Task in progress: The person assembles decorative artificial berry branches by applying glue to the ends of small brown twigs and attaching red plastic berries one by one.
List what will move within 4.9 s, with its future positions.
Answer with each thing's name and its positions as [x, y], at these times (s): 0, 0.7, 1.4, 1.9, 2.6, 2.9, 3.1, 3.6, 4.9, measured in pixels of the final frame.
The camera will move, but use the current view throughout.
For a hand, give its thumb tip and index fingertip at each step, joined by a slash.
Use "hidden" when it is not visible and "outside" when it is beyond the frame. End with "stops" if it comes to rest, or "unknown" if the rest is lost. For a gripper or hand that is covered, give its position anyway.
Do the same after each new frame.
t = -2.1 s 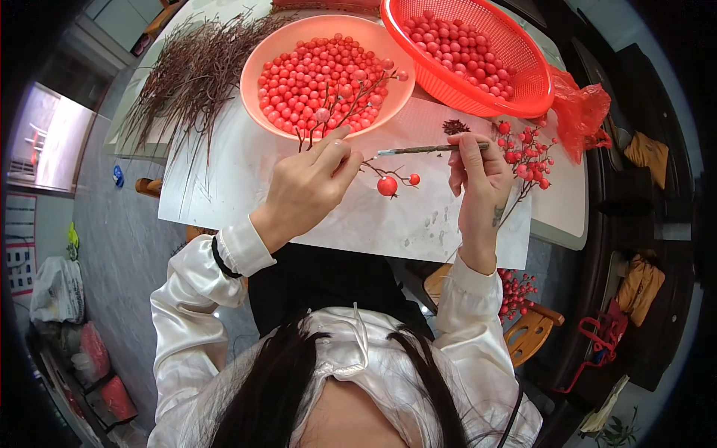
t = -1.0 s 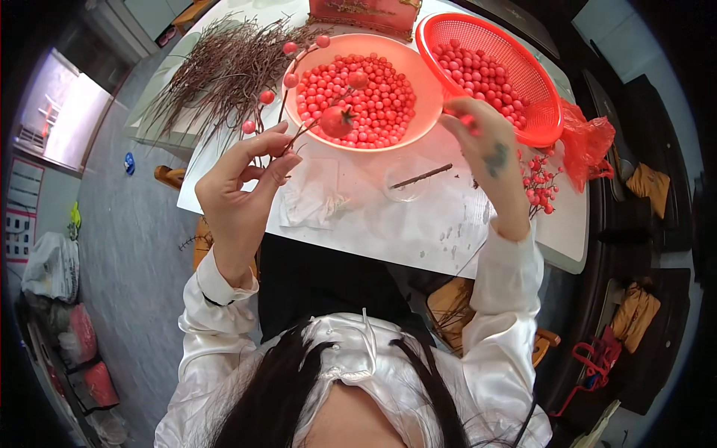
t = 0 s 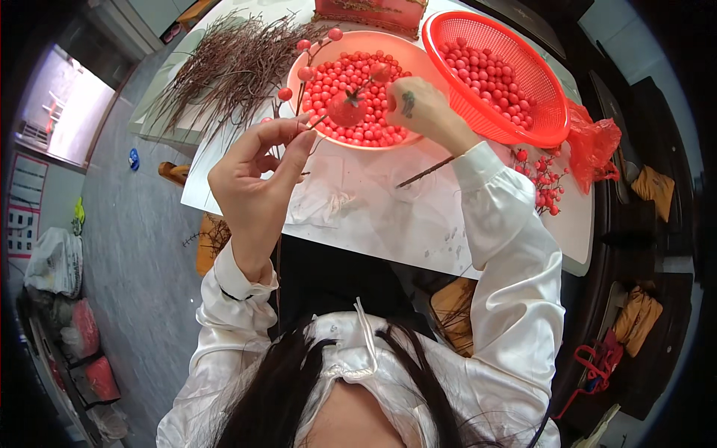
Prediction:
brown branch with red berries: [303, 115] [331, 111] [350, 122] [350, 123] [342, 124] [333, 122] [337, 126] [354, 127] [390, 127]
thin glue brush: [425, 172] [425, 172] [425, 172] [425, 172] [425, 172] [425, 172] [425, 172] [425, 182] [463, 182]
small red plastic berry: hidden [387, 110] [384, 137] [377, 140] [336, 112] [335, 109] [343, 114] [374, 121] [424, 141]
left hand: [307, 137]/[302, 126] [335, 133]/[330, 116] [358, 143]/[354, 135] [358, 145]/[354, 138] [339, 158]/[327, 122] [338, 148]/[314, 137] [342, 146]/[320, 138] [359, 151]/[344, 143] [401, 160]/[396, 148]
right hand: [395, 110]/[397, 103] [395, 117]/[396, 91] [396, 140]/[381, 123] [384, 141]/[375, 125] [403, 149]/[392, 137] [392, 158]/[389, 145] [488, 156]/[493, 147] [430, 173]/[431, 174] [493, 195]/[482, 189]

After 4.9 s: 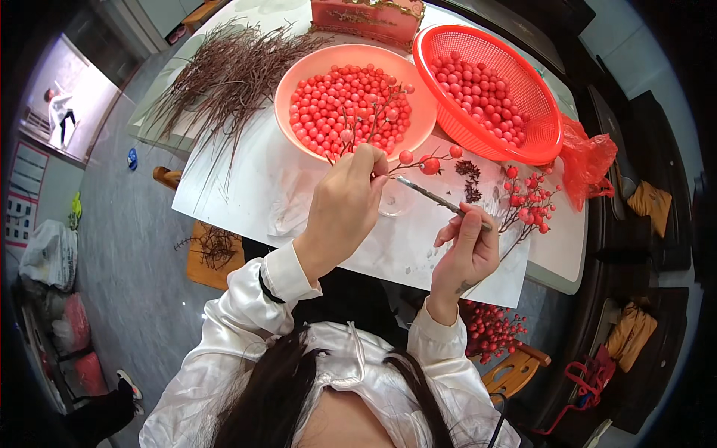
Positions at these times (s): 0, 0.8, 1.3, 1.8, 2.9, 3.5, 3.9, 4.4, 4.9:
brown branch with red berries: [372, 142] [372, 143] [369, 143] [348, 133] [321, 132] [304, 131] [304, 134] [298, 131] [306, 138]
thin glue brush: [439, 200] [442, 205] [441, 204] [425, 200] [394, 195] stops
small red plastic berry: [406, 157] [406, 158] [404, 156] [380, 132] [337, 124] [310, 127] [314, 126] [306, 128] [319, 134]
left hand: [382, 176]/[376, 165] [382, 178]/[378, 167] [380, 176]/[374, 164] [362, 162]/[354, 149] [332, 159]/[317, 149] [310, 164]/[291, 154] [315, 164]/[294, 158] [307, 166]/[285, 162] [317, 175]/[295, 167]
right hand: [475, 214]/[464, 207] [477, 221]/[468, 212] [475, 216]/[465, 206] [450, 202]/[444, 197] [502, 214]/[514, 193] [490, 84]/[494, 83] [406, 75]/[408, 70] [508, 107]/[507, 104] [501, 104]/[501, 98]

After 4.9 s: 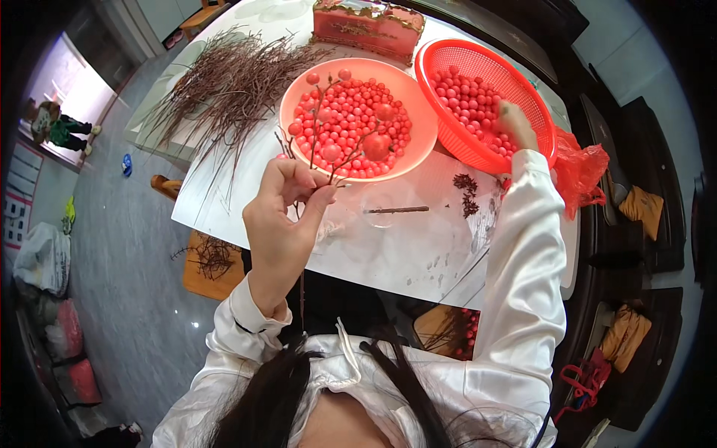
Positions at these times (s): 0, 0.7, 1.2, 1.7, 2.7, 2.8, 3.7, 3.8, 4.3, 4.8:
brown branch with red berries: [318, 155] [348, 180] [302, 162] [297, 163] [345, 187] stops
small red plastic berry: [330, 151] [364, 176] [308, 151] [305, 151] [369, 186] [372, 187] [374, 193] [374, 192] [369, 185] [354, 185]
left hand: [328, 192]/[307, 184] [356, 216]/[334, 204] [313, 193]/[287, 189] [308, 191]/[281, 184] [357, 219]/[337, 204] [358, 219]/[339, 204] [357, 221]/[338, 206] [357, 220]/[339, 205] [358, 225]/[333, 197] [357, 226]/[324, 190]
right hand: [498, 118]/[498, 112] [415, 253]/[424, 218] [492, 109]/[497, 92] [353, 139]/[349, 141] [401, 216]/[379, 201] [403, 218]/[381, 202] [394, 220]/[369, 208] [393, 221]/[368, 209] [399, 219]/[376, 201] [402, 220]/[376, 206]

